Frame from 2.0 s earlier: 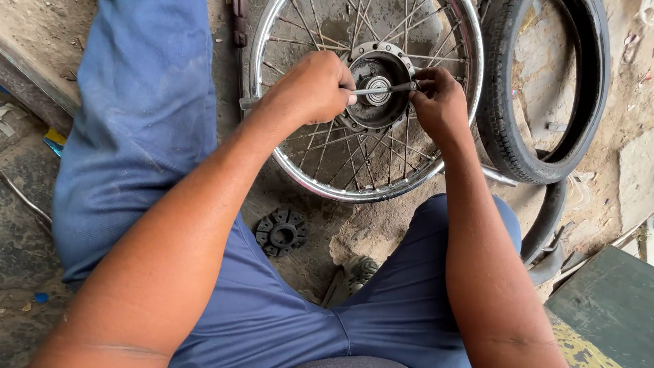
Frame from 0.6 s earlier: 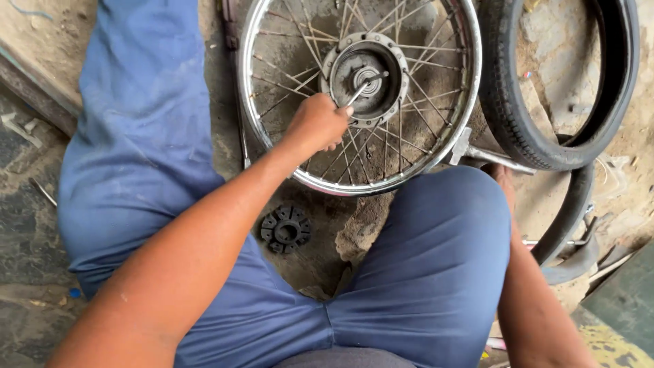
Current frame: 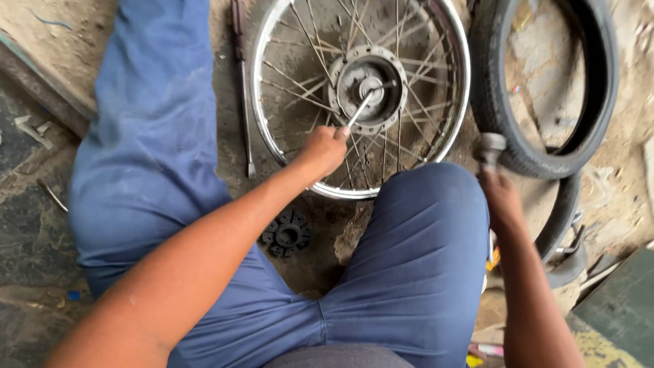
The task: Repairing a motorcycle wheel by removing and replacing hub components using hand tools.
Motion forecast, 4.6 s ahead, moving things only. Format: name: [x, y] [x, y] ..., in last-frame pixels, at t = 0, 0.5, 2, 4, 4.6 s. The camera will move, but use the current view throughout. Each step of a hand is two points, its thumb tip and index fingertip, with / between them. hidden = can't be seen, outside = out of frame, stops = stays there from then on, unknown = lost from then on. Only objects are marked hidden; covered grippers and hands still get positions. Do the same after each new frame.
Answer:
T-handle socket wrench: [340, 133] [340, 129] [305, 141] [313, 86] [313, 86]
steel-handled hammer: [492, 172] [389, 146] [401, 223] [464, 127] [422, 147]
left hand: [348, 127]/[341, 150] [349, 124]/[343, 148] [315, 131]/[306, 141] outside outside
right hand: [487, 168]/[481, 177] [440, 107]/[424, 119] [429, 122]/[409, 144] [458, 114]/[477, 115] [416, 125]/[424, 123]

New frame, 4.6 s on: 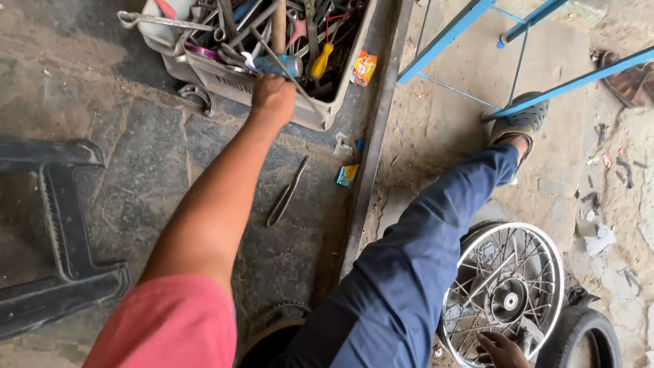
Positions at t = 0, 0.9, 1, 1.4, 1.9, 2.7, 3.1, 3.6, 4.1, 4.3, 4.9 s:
steel-handled hammer: [527, 342] [527, 342] [527, 342] [527, 342] [527, 342] [527, 342] [527, 342] [527, 342] [490, 348] [487, 344] outside
grey plastic crate of tools: [264, 41] [282, 117] [287, 125] [528, 275] stops
slim steel punch: hidden hidden hidden hidden hidden [293, 128] [485, 283] [531, 335] [500, 285] [488, 280] [512, 281]
left hand: [285, 96]/[286, 96] [317, 204]/[316, 212] [321, 222]/[319, 228] [269, 111]/[270, 103] [240, 103]/[241, 106] [285, 143]/[294, 135] [474, 285]/[478, 275] [541, 345]/[548, 343] [500, 289]/[506, 290] [488, 285]/[492, 285] [512, 285]/[517, 287]
right hand: [481, 335]/[479, 337] [486, 318]/[487, 321] [476, 314]/[474, 316] [453, 326]/[452, 323] [459, 332]/[456, 338] [458, 288]/[462, 284] [515, 336]/[517, 314] [539, 367]/[533, 363] [498, 341]/[501, 351] [483, 337]/[486, 341] outside/[542, 361]

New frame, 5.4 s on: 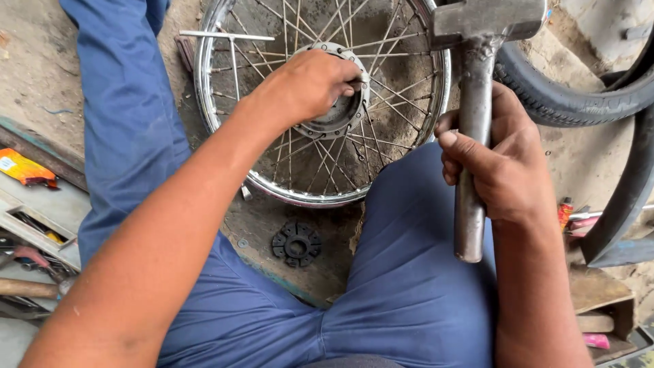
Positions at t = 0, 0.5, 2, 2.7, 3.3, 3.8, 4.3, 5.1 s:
steel-handled hammer: [475, 118] [412, 148] [437, 123] [443, 131] [537, 125] [459, 178] [364, 199] [408, 214]
slim steel punch: [358, 80] [362, 81] [354, 79] [352, 80] [328, 121] [331, 122] [339, 121] [328, 133]
left hand: [349, 85]/[352, 82] [351, 88]/[360, 87] [338, 82]/[348, 84] [350, 92]/[360, 79] [314, 126]/[338, 113] [322, 128]/[339, 114] [326, 129]/[345, 117] [344, 137]/[342, 129]
right hand: [442, 136]/[460, 91] [387, 154]/[420, 111] [406, 151]/[458, 97] [419, 145]/[463, 95] [506, 143]/[537, 109] [436, 201]/[446, 158] [345, 217]/[339, 170] [393, 238]/[396, 191]

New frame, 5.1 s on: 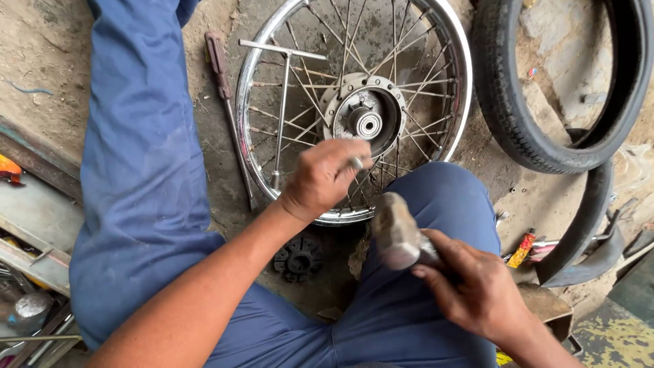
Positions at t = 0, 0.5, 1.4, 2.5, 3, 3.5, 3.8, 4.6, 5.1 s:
steel-handled hammer: [434, 256] [444, 255] [413, 218] [464, 239] [470, 239] [471, 230] [467, 228] [550, 195] [461, 192]
slim steel punch: [356, 160] [349, 148] [361, 155] [360, 144] [364, 107] [367, 117] [382, 120] [387, 122] [338, 65]
left hand: [371, 166]/[372, 160] [363, 153]/[360, 142] [363, 156]/[371, 149] [365, 147]/[370, 141] [372, 114]/[370, 105] [373, 125]/[370, 114] [382, 132]/[385, 120] [370, 126]/[386, 119] [353, 83]/[358, 78]
right hand: [417, 276]/[425, 232] [427, 272]/[437, 231] [406, 239]/[413, 203] [459, 215]/[441, 218] [470, 208]/[445, 211] [470, 213]/[444, 214] [464, 214]/[442, 212] [529, 181]/[504, 168] [465, 169]/[441, 167]

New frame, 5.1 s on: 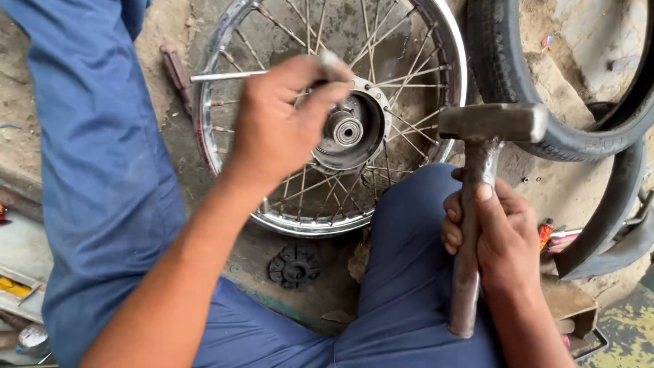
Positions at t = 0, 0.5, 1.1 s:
slim steel punch: [327, 70] [347, 161] [353, 178]
left hand: [346, 90]/[352, 84] [351, 157]/[358, 157] [349, 189]/[357, 185]
right hand: [481, 185]/[453, 178] [484, 166]/[460, 169] [477, 167]/[454, 170]

